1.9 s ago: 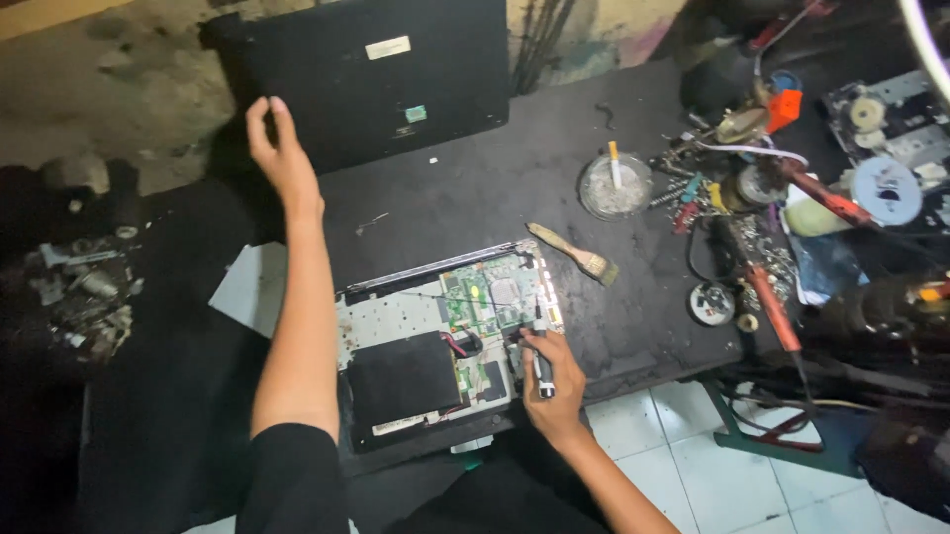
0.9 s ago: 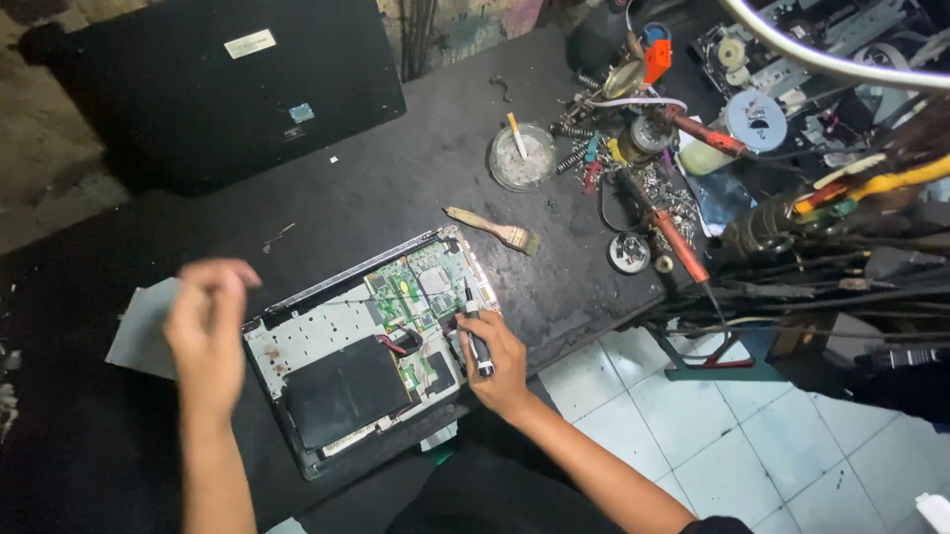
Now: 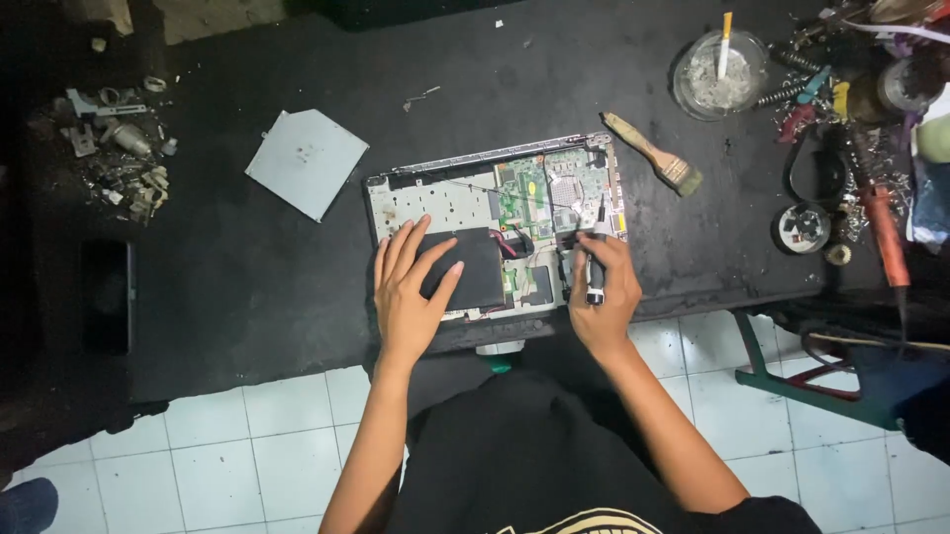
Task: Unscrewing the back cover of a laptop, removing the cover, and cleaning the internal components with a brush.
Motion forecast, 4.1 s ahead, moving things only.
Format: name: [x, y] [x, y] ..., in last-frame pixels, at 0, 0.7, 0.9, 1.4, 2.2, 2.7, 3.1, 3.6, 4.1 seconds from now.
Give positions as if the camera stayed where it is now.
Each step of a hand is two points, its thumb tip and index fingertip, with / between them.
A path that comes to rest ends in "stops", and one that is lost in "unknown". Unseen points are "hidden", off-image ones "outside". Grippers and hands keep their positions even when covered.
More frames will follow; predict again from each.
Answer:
black and silver screwdriver: [595, 264] [583, 265] [582, 260] [659, 218] [625, 216] stops
left hand: [463, 265]/[456, 241] [462, 264]/[456, 243] [462, 264]/[456, 243] [460, 263]/[455, 244] [449, 261]/[451, 244] [448, 259]/[452, 244] [450, 260]/[451, 243] [438, 264]/[429, 229] [431, 246]/[425, 247]
right hand: [581, 251]/[581, 241] [576, 254]/[575, 243] [575, 254]/[573, 240] [687, 258]/[645, 208] [519, 236]/[525, 234] [517, 236]/[522, 236] [517, 239]/[523, 243] [551, 221]/[549, 220] [658, 172]/[679, 160]

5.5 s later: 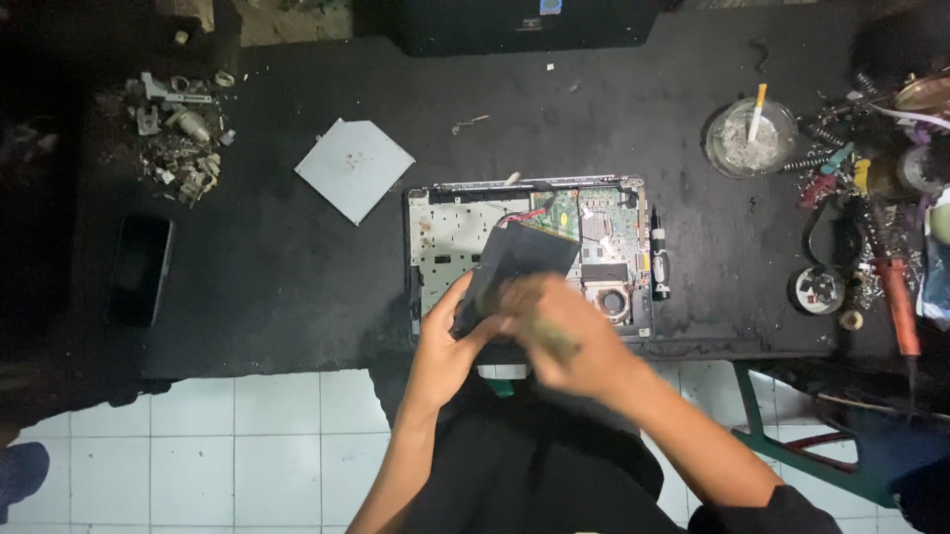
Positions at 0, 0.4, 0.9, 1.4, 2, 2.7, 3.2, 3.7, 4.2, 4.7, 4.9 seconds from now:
wooden-handled paintbrush: [537, 329] [616, 233] [625, 267] [624, 334] [633, 277] [545, 364] [602, 277] [536, 351] [604, 292] [576, 371] [620, 328]
black laptop battery with cable: [520, 274] [497, 291] [491, 255] [498, 255] [538, 291] [499, 297] [516, 312] [506, 308] [506, 317] [510, 297] [510, 304]
left hand: [496, 316]/[484, 269] [483, 317]/[464, 271] [493, 293]/[455, 249] [493, 278]/[475, 243] [520, 294]/[490, 241] [446, 290]/[497, 270] [454, 289]/[516, 283] [452, 295]/[500, 295] [459, 293]/[501, 288] [462, 280]/[495, 270] [461, 281]/[496, 273]
right hand: [511, 325]/[512, 335] [584, 232]/[589, 224] [597, 260]/[598, 252] [596, 310]/[608, 301] [648, 277]/[630, 266] [510, 366]/[508, 357] [564, 272]/[573, 279] [513, 358]/[500, 355] [567, 286]/[575, 274] [543, 369]/[546, 362] [586, 321]/[591, 331]

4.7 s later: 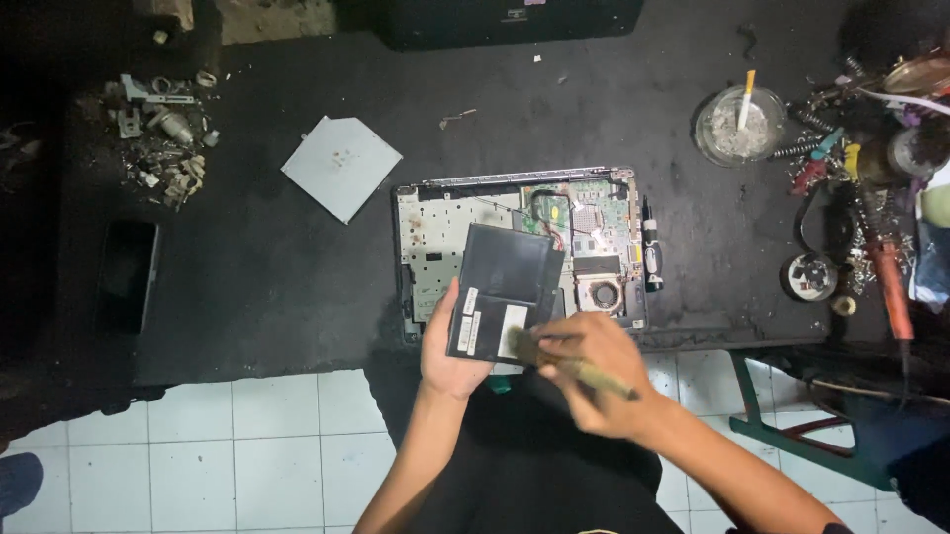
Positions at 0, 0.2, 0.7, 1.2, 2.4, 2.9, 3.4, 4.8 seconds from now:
wooden-handled paintbrush: [572, 366] [614, 322] [609, 327] [648, 273] [613, 354] [611, 328] [591, 326] [589, 284]
black laptop battery with cable: [505, 294] [505, 300] [492, 296] [500, 303] [479, 264] [466, 275] [486, 301] [507, 307]
left hand: [455, 277]/[488, 266] [455, 278]/[490, 269] [443, 275]/[473, 266] [459, 277]/[483, 281] [449, 279]/[452, 252] [437, 284]/[431, 252] [471, 304]/[449, 268] [497, 316]/[508, 303]
right hand: [537, 365]/[541, 358] [580, 316]/[585, 326] [571, 332]/[570, 318] [624, 264]/[627, 260] [592, 345]/[607, 332] [578, 315]/[585, 306] [551, 325]/[557, 316] [575, 290]/[575, 286]

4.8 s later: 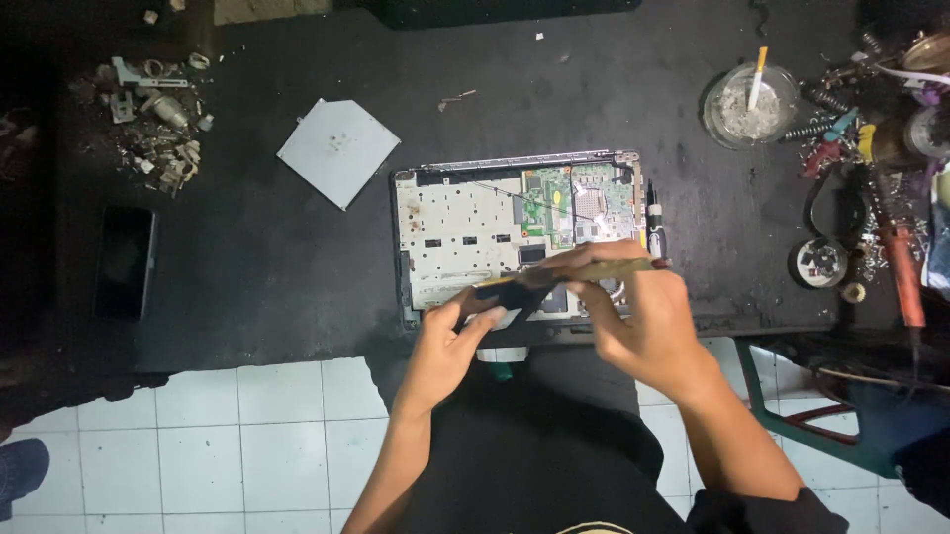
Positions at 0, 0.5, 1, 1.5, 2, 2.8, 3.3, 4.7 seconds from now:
wooden-handled paintbrush: [591, 271] [659, 254] [625, 280] [652, 243] [630, 281] [542, 345] [540, 337] [575, 241]
black laptop battery with cable: [508, 295] [503, 301] [482, 283] [504, 301] [460, 290] [502, 299] [498, 325] [526, 347]
left hand: [497, 305]/[508, 291] [480, 313]/[482, 288] [453, 301]/[451, 279] [475, 313]/[476, 289] [429, 264]/[431, 237] [433, 270]/[518, 269] [440, 275]/[514, 241] [497, 316]/[523, 307]
right hand: [576, 278]/[576, 273] [627, 259]/[645, 247] [605, 286]/[614, 268] [633, 250]/[645, 234] [618, 283]/[620, 268] [510, 342]/[503, 350] [524, 325]/[518, 347] [555, 263]/[561, 235]

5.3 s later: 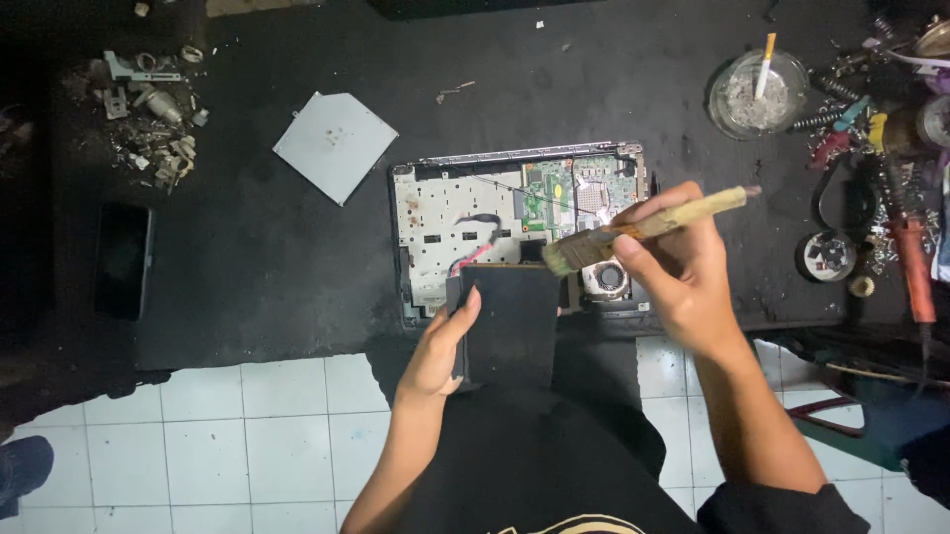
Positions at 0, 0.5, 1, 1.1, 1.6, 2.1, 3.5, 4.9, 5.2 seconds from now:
wooden-handled paintbrush: [647, 227] [624, 286] [619, 304] [589, 322] [596, 270] [570, 288] [557, 322] [568, 364] [599, 353]
black laptop battery with cable: [508, 326] [472, 278] [467, 261] [457, 260] [501, 278] [503, 285] [481, 265] [500, 270] [485, 282]
left hand: [472, 293]/[496, 284] [426, 246]/[462, 236] [405, 257]/[448, 233] [398, 253]/[443, 230] [430, 282]/[495, 257] [446, 295]/[508, 260] [416, 279]/[474, 240] [405, 276]/[478, 230] [393, 263]/[493, 210]
right hand: [623, 241]/[639, 220] [601, 294]/[621, 279] [587, 292]/[616, 293] [559, 314]/[584, 314] [564, 264]/[575, 260] [537, 269]/[533, 279] [548, 320]/[549, 331] [537, 333]/[539, 322] [579, 355]/[536, 328]

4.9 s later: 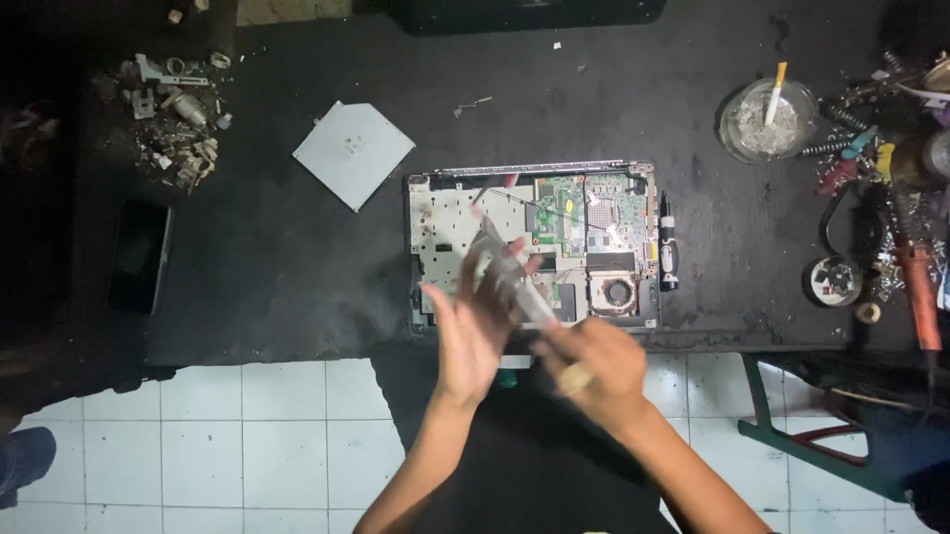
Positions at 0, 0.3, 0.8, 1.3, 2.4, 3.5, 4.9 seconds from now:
wooden-handled paintbrush: [573, 377] [606, 366] [620, 326] [558, 356] [522, 344] [641, 292] [616, 295]
black laptop battery with cable: [509, 282] [495, 292] [496, 295] [502, 299] [515, 279] [479, 302] [548, 286]
left hand: [417, 284]/[489, 242] [406, 271]/[505, 223] [407, 279]/[496, 220] [412, 288]/[516, 236] [460, 299]/[507, 297] [399, 257]/[446, 250] [161, 263]/[71, 235]
right hand: [543, 346]/[545, 334] [586, 367]/[543, 340] [578, 307]/[598, 306] [506, 346]/[521, 346] [476, 341]/[491, 329] [618, 290]/[596, 301] [570, 311]/[599, 338]

